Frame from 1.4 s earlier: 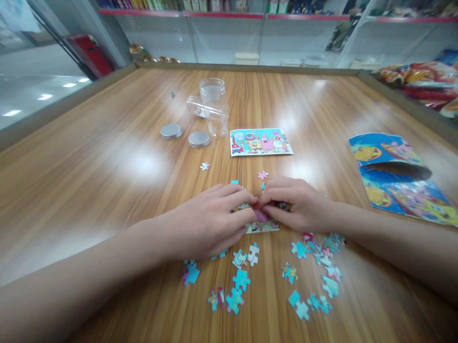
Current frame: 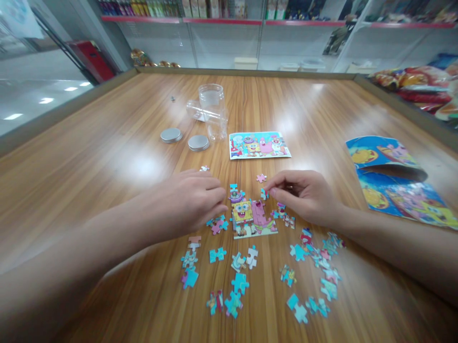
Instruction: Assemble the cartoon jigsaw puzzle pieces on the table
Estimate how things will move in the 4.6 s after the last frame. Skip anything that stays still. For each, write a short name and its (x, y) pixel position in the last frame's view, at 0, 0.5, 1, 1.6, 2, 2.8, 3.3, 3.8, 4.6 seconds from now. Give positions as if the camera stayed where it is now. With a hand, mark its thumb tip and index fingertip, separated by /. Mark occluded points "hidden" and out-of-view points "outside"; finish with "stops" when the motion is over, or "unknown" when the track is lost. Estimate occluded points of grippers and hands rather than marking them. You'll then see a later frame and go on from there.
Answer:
partly assembled cartoon puzzle section: (254, 218) (254, 218) (256, 219) (249, 219) (249, 220) (255, 232) stops
left hand: (227, 207)/(213, 210) (223, 220)/(218, 223) (251, 217)/(259, 208) (242, 227)/(249, 221) (244, 230)/(248, 224) (246, 239)/(252, 236) stops
right hand: (270, 192)/(266, 194) (270, 194)/(265, 196) (265, 212)/(254, 200) (265, 197)/(261, 195) (264, 205)/(259, 204) (265, 200)/(257, 201) (263, 205)/(257, 204) stops

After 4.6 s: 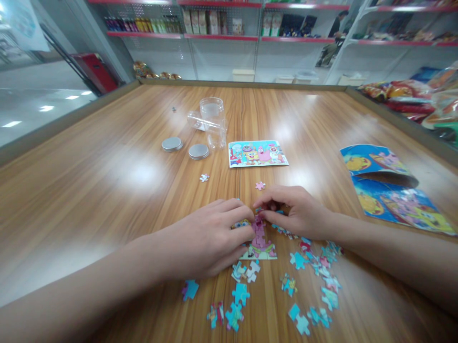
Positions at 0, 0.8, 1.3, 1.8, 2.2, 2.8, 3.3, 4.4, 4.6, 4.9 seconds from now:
right hand: (265, 212)/(256, 211) (264, 213)/(256, 212) (264, 213)/(256, 212) (266, 213)/(259, 214) (266, 215)/(260, 217) stops

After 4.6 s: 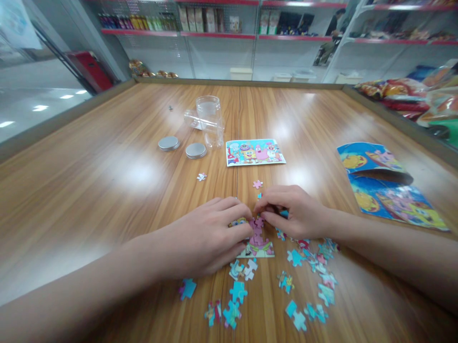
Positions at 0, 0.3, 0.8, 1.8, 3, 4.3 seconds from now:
pink jigsaw piece: (259, 217) (260, 217) (258, 218) (261, 227) (262, 231) (262, 231)
right hand: (265, 215)/(259, 217) (267, 214)/(259, 218) (262, 216)/(257, 217) (266, 223)/(265, 226) (269, 234)/(269, 234) (271, 233)/(266, 236)

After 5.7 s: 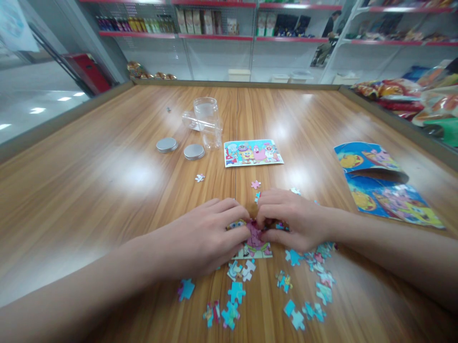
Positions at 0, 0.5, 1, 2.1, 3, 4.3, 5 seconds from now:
pink jigsaw piece: (260, 231) (260, 232) (257, 221) stops
right hand: (263, 238)/(265, 233) (263, 240)/(270, 235) (261, 219)/(259, 221) (266, 225)/(263, 220) (267, 226)/(264, 220) (261, 215)/(257, 217) (269, 220)/(259, 217)

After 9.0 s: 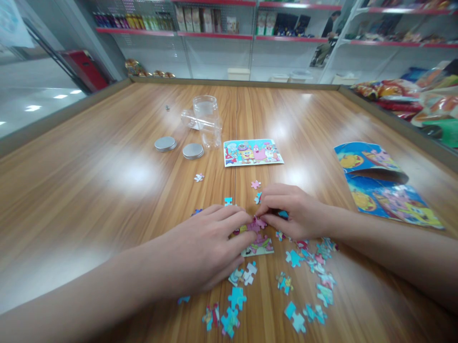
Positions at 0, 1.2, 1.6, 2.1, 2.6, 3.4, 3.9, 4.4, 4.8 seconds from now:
partly assembled cartoon puzzle section: (254, 238) (248, 236) (248, 236) (248, 236) (248, 236) (248, 236) (248, 236) (244, 226) (240, 223)
left hand: (244, 254)/(255, 242) (237, 228)/(244, 222) (226, 210)/(221, 216) (226, 217)/(229, 217) (231, 221)/(234, 218) (230, 222)/(235, 218) (234, 226)/(236, 218) (232, 234)/(230, 209) (228, 229)/(224, 207)
right hand: (264, 217)/(262, 221) (272, 193)/(266, 194) (267, 195)/(256, 187) (265, 195)/(259, 192) (267, 195)/(265, 196) (269, 210)/(281, 212) (264, 196)/(260, 194) (275, 176)/(270, 176) (307, 199)/(316, 197)

